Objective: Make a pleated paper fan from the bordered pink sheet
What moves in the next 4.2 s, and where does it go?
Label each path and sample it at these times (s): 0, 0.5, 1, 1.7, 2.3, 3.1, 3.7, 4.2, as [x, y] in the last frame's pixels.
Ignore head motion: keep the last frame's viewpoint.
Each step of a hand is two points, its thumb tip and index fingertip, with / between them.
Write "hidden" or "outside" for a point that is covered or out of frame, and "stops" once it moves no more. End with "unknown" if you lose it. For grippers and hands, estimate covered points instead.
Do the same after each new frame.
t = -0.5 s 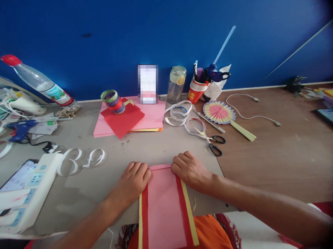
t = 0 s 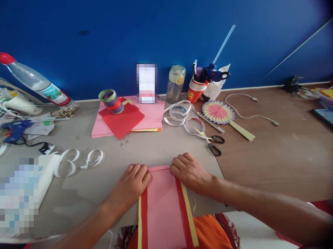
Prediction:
left hand: [140, 175]/[145, 177] [139, 181]/[148, 173] [136, 182]/[146, 171] [152, 190]/[147, 171] [164, 196]/[159, 169] [143, 177]/[147, 173] [144, 168]/[144, 172] unknown
right hand: [176, 168]/[177, 173] [179, 171]/[177, 174] [182, 170]/[177, 170] [183, 171]/[178, 171] [179, 172]/[169, 167] [182, 165]/[179, 169] [178, 163]/[177, 165] [178, 164]/[176, 165]

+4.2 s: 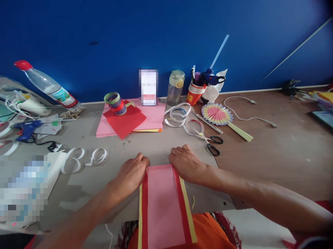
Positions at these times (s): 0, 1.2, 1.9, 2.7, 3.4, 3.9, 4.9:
pink sheet with red and yellow borders: [164, 203] [154, 161] [155, 160] [154, 160] [154, 160] [154, 159] [151, 158]
right hand: [177, 163]/[175, 164] [179, 184]/[177, 186] [177, 183]/[177, 188] [167, 186]/[169, 190] [171, 185]/[172, 189] [172, 182]/[169, 183] [170, 175]/[168, 176]

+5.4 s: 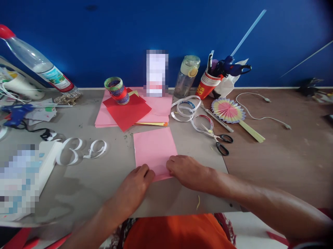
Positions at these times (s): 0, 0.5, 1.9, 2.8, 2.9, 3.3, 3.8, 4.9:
pink sheet with red and yellow borders: [155, 152] [155, 153] [156, 153] [157, 154] [156, 154] [155, 153] outside [164, 206]
left hand: [142, 180]/[151, 183] [146, 178]/[150, 180] [142, 173]/[133, 154] [147, 183]/[153, 180] [147, 182]/[153, 181] [146, 181]/[151, 181] [141, 202]/[137, 216] [140, 170]/[142, 174]
right hand: [174, 171]/[171, 171] [173, 172]/[173, 171] [173, 172]/[175, 146] [181, 174]/[178, 176] [180, 174]/[179, 177] [177, 174]/[180, 177] [219, 200]/[226, 225] [178, 164]/[176, 166]

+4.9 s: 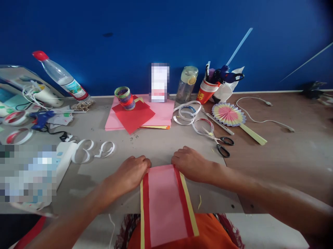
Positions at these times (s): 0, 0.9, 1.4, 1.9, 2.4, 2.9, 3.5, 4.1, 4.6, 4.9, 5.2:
pink sheet with red and yellow borders: [166, 203] [167, 202] [166, 203] [166, 203] [166, 204] [166, 204] [165, 205] [160, 178] [155, 143] [157, 156] [157, 156]
left hand: [145, 169]/[146, 173] [141, 175]/[146, 179] [141, 179]/[147, 180] [139, 184]/[149, 176] [138, 188]/[148, 178] [139, 178]/[148, 180] [146, 172]/[148, 174] [140, 157]/[143, 161] [146, 173]/[151, 173] [150, 180]/[154, 183] [149, 181]/[154, 180]
right hand: [180, 164]/[178, 166] [180, 168]/[180, 173] [182, 172]/[180, 174] [186, 175]/[178, 173] [185, 178]/[175, 171] [181, 167]/[180, 172] [178, 167]/[177, 167] [180, 152]/[180, 156] [184, 167]/[181, 168] [180, 175]/[179, 178] [179, 174]/[179, 177]

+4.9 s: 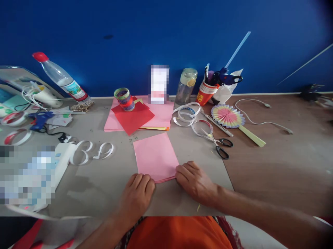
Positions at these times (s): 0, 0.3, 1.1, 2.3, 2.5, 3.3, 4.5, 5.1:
left hand: [149, 182]/[153, 184] [148, 183]/[154, 182] [145, 185]/[152, 183] [164, 175]/[167, 173] [162, 175]/[167, 174] [161, 177]/[165, 176] [147, 180]/[152, 182] [143, 182]/[148, 180]
right hand: [179, 177]/[178, 180] [178, 175]/[178, 178] [179, 176]/[171, 172] [173, 176]/[171, 178] [174, 177]/[172, 171] [178, 174]/[179, 178] stops

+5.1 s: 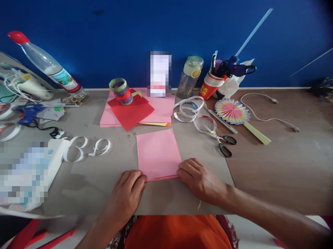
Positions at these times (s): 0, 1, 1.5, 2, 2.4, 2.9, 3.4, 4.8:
left hand: [142, 181]/[147, 179] [142, 184]/[145, 188] [146, 183]/[147, 186] [143, 183]/[148, 185] [142, 181]/[146, 184] stops
right hand: [182, 175]/[178, 177] [182, 177]/[185, 184] [181, 177]/[184, 184] [182, 176]/[185, 183] [183, 175]/[183, 180] [182, 172]/[180, 173] stops

